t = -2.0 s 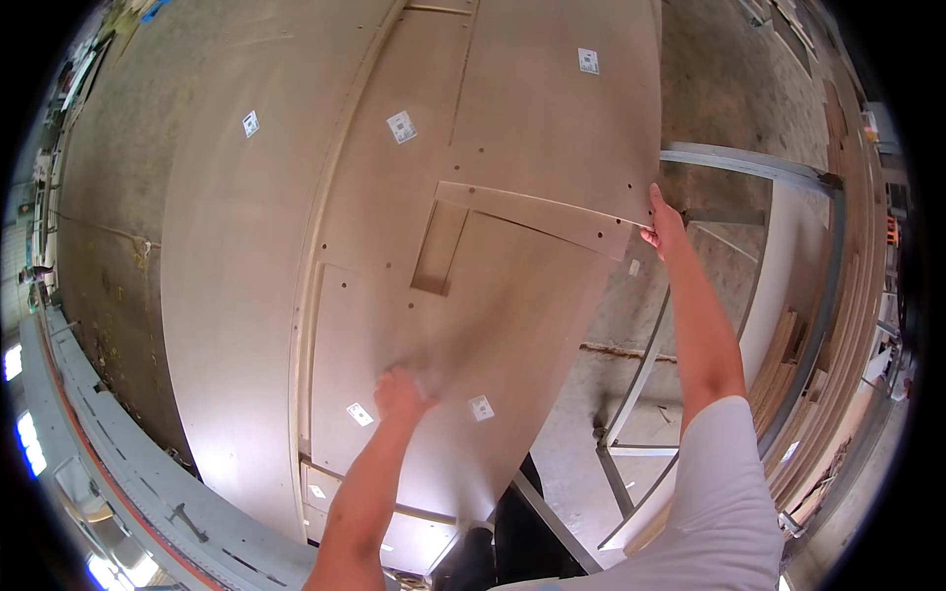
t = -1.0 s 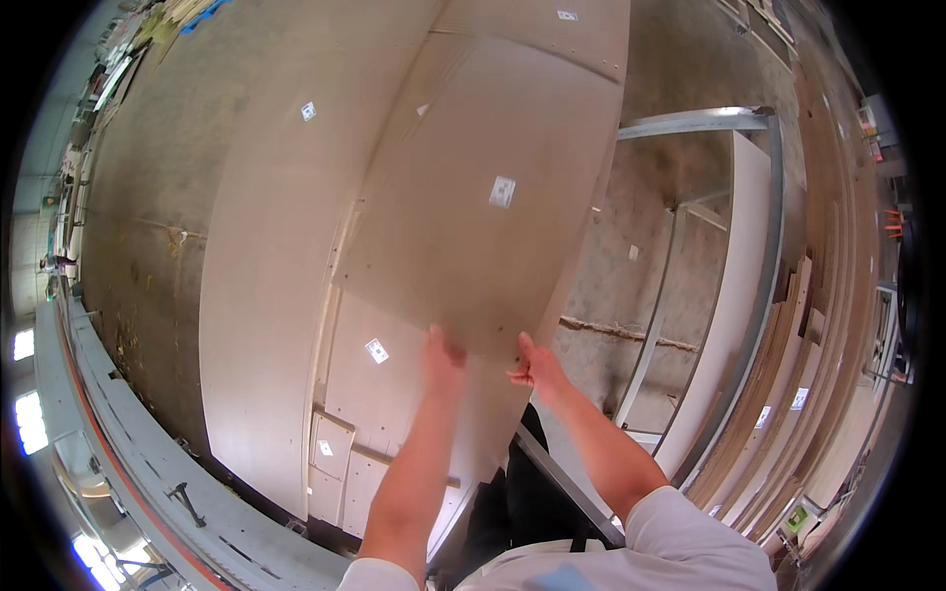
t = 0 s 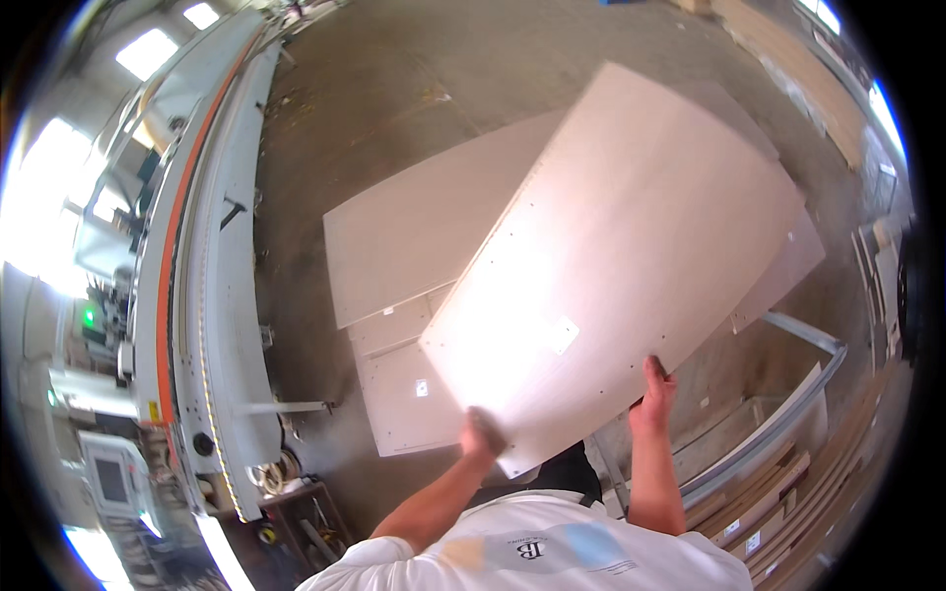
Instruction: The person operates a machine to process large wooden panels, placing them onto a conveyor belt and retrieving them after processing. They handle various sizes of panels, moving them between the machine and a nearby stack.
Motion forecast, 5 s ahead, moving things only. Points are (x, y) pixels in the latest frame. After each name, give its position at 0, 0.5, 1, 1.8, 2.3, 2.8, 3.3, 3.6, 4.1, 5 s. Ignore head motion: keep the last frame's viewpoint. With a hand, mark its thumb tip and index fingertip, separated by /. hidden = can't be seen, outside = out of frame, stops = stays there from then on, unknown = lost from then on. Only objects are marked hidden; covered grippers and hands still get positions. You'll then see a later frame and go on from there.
medium rectangular wooden panel: (599, 266) (142, 564) (163, 525) (149, 521) (198, 494) (192, 492) (173, 507) (166, 517) (164, 526) (171, 528)
air blow gun with hose: hidden hidden (150, 484) (150, 484) (150, 484) (152, 498) (186, 531) (206, 522) (224, 546) (256, 586)
left hand: (475, 408)/(485, 409) (302, 484)/(305, 467) (258, 512)/(257, 502) (237, 515)/(243, 511) (181, 491)/(181, 489) (161, 492)/(159, 490) (201, 533)/(199, 535) (222, 521)/(224, 523) (245, 550)/(250, 553) (269, 590)/(271, 586)
right hand: (647, 360)/(648, 349) (343, 496)/(317, 484) (437, 462)/(461, 451) (290, 478)/(307, 478) (306, 484)/(322, 479) (293, 507)/(308, 502) (289, 504)/(301, 504) (294, 500)/(303, 501) (296, 497)/(302, 501) (291, 492)/(307, 496)

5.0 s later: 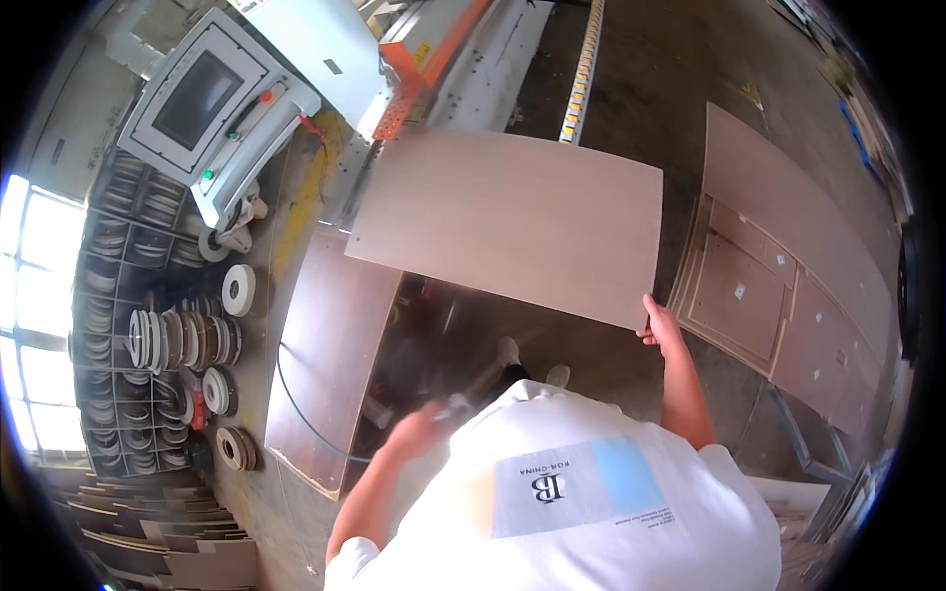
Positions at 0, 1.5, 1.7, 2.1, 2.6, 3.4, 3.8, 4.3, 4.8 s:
medium rectangular wooden panel: (513, 219) (445, 199) (421, 183) (442, 120) (510, 44) (693, 62) stops
air blow gun with hose: (451, 409) (406, 303) (418, 281) (423, 259) (447, 194) (564, 304) (611, 316) (660, 348) (702, 361)
left hand: (445, 421)/(435, 410) (427, 320)/(429, 314) (441, 291)/(438, 281) (446, 274)/(442, 260) (466, 210)/(463, 205) (550, 317)/(530, 307) (596, 326)/(582, 314) (644, 354)/(630, 337) (686, 370)/(676, 353)
right hand: (648, 298)/(641, 312) (633, 307)/(618, 313) (624, 293)/(610, 297) (620, 267)/(606, 273) (630, 209)/(624, 222) (588, 460)/(592, 461) (568, 452)/(567, 454) (593, 448)/(587, 452) (608, 446)/(605, 448)

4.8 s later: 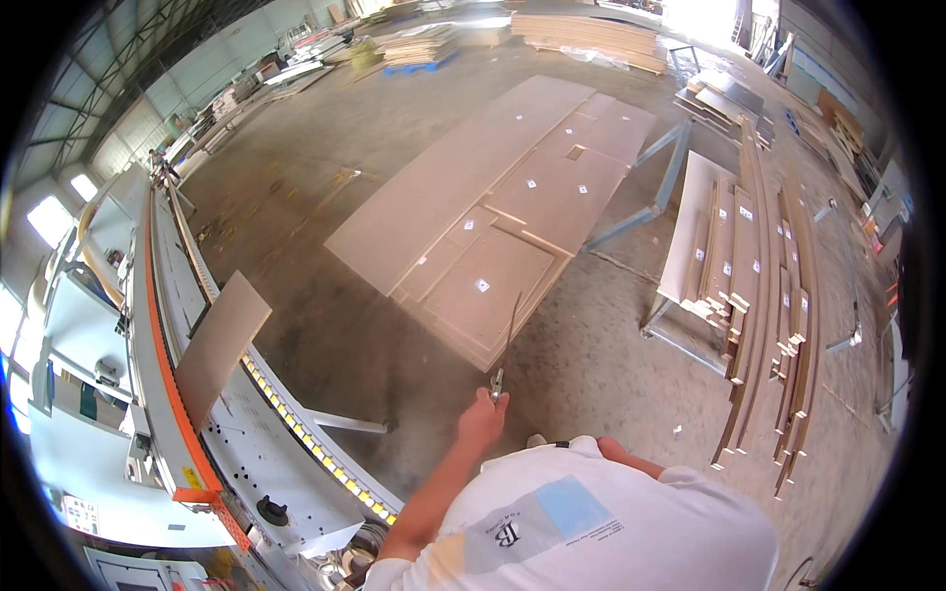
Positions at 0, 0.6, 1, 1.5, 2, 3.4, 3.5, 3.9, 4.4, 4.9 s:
air blow gun with hose: (497, 384) (454, 367) (432, 413) (483, 405) (450, 389) outside outside outside outside outside
left hand: (505, 397)/(490, 401) (464, 373)/(452, 382) (442, 418)/(441, 431) (491, 417)/(485, 430) (460, 396)/(465, 413) outside outside outside outside (231, 587)/(229, 589)
right hand: (588, 450)/(591, 450) (608, 430)/(606, 432) (605, 427)/(604, 430) (579, 420)/(579, 422) (610, 429)/(608, 433) (477, 433)/(488, 435) (480, 443)/(491, 441) (491, 430)/(500, 427) (484, 433)/(492, 430) (459, 449)/(472, 449)

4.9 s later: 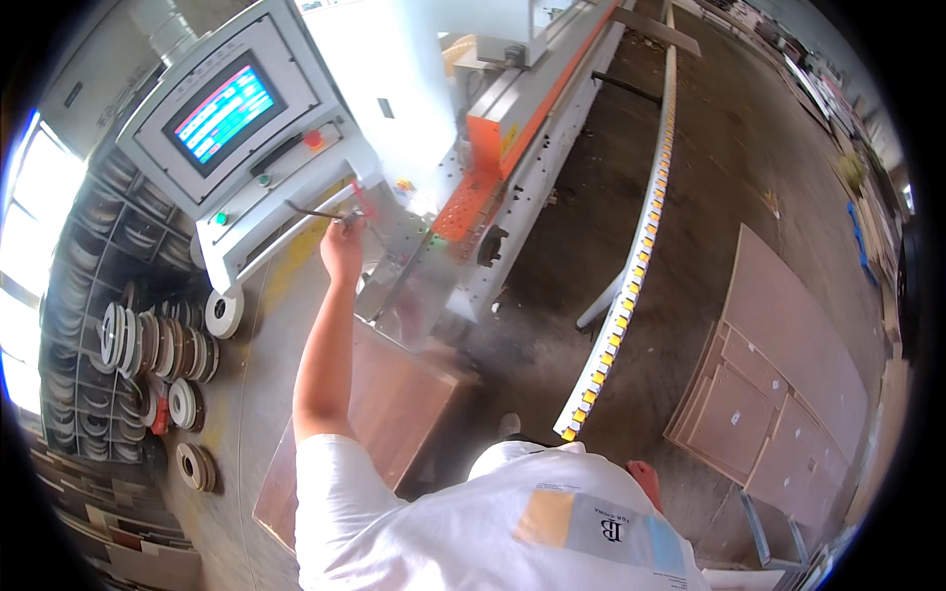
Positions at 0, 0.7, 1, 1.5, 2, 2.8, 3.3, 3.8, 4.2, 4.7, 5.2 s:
long wooden panel: (801, 328) (801, 328) (801, 328) (801, 328) (790, 339) (803, 374) (783, 421) (727, 432) (676, 425) (664, 412) (705, 427)
left hand: (360, 222)/(353, 218) (570, 315)/(572, 312) (659, 373)/(659, 370) (699, 333)/(695, 338) (712, 292)/(701, 293) (716, 360)/(704, 359) (670, 444)/(660, 440) (586, 464)/(576, 467) (480, 406)/(464, 418) (429, 362)/(410, 372) (538, 445)/(537, 421)
right hand: (631, 462)/(627, 470) (637, 502)/(636, 498) (671, 486)/(664, 487) (675, 488)/(662, 489) (663, 479)/(647, 485) (666, 493)/(651, 500) (694, 520)/(684, 522) (712, 506)/(703, 504) (666, 507)/(656, 502) (621, 487)/(608, 484) (631, 518)/(623, 518)

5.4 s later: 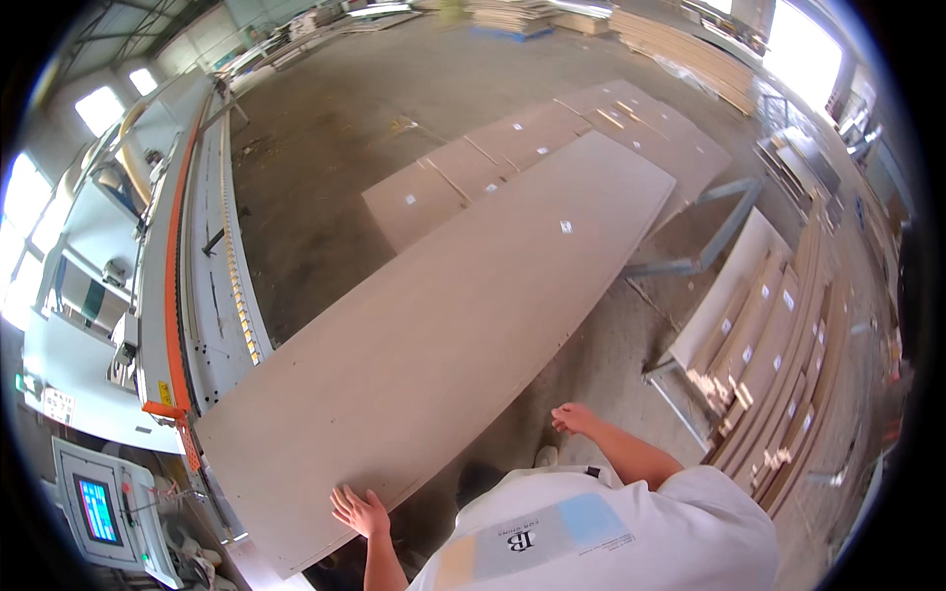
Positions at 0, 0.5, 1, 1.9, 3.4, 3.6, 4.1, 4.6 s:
long wooden panel: (451, 337) (460, 252) (452, 325) (436, 331) (375, 321) (392, 306) (386, 286) (372, 259)
sliding support rail with yellow rollers: (239, 295) (239, 295) (239, 295) (239, 295) (239, 295) (239, 295) (239, 237) (247, 211)
left hand: (369, 495)/(344, 488) (374, 488)/(349, 488) (388, 472)/(359, 487) (366, 489)/(344, 496) (297, 442)/(280, 452) (281, 483)/(270, 497) (343, 473)/(361, 477) (369, 480)/(386, 481)
right hand: (552, 411)/(553, 417) (607, 333)/(605, 341) (623, 262)/(612, 275) (639, 245)/(635, 260) (582, 221)/(585, 239) (582, 216)/(584, 235) (549, 198)/(549, 212) (511, 194)/(514, 202)

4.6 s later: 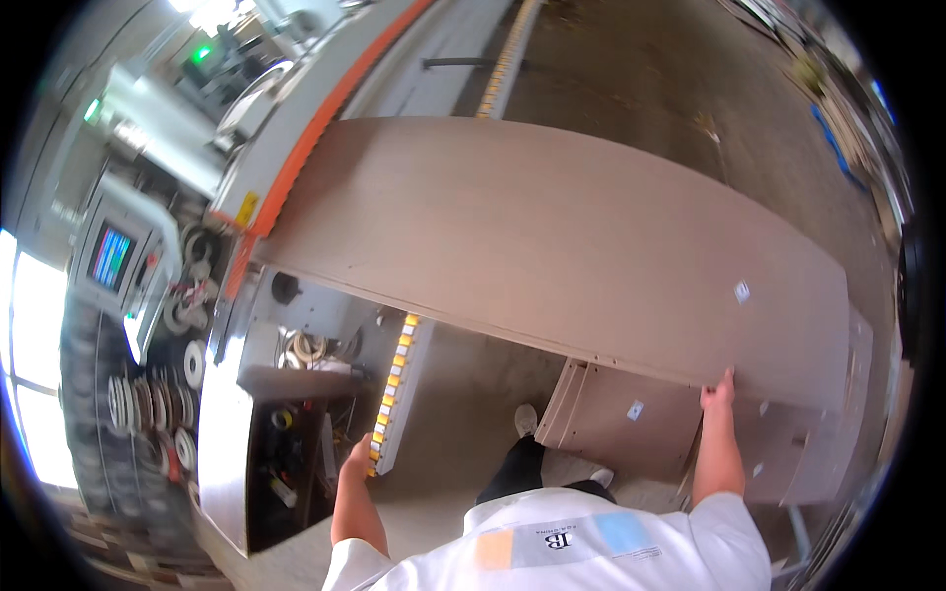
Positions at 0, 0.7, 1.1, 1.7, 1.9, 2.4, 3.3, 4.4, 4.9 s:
long wooden panel: (576, 244) (583, 91) stops
small wooden panel with drilled holes: (636, 417) (636, 417) (641, 413) (618, 413) (613, 419) (564, 484) (298, 435) (307, 356) (290, 360)
air blow gun with hose: (177, 293) (177, 293) (177, 293) (177, 293) (177, 293) (177, 293) (177, 293) (179, 296) (175, 374)
sliding support rail with yellow rollers: (495, 86) (439, 223) stops
left hand: (369, 434)/(381, 442) (478, 421)/(478, 411) (552, 436)/(535, 422) (542, 414)/(529, 411) (532, 432)/(528, 429) (506, 482)/(510, 479) (249, 457)/(258, 453) (204, 292)/(201, 290) (194, 378)/(190, 374)
right hand: (731, 369)/(723, 371) (594, 524)/(586, 528) outside outside outside (571, 562)/(572, 559) (426, 476)/(431, 469) (354, 416)/(364, 422) (342, 419)/(357, 421)

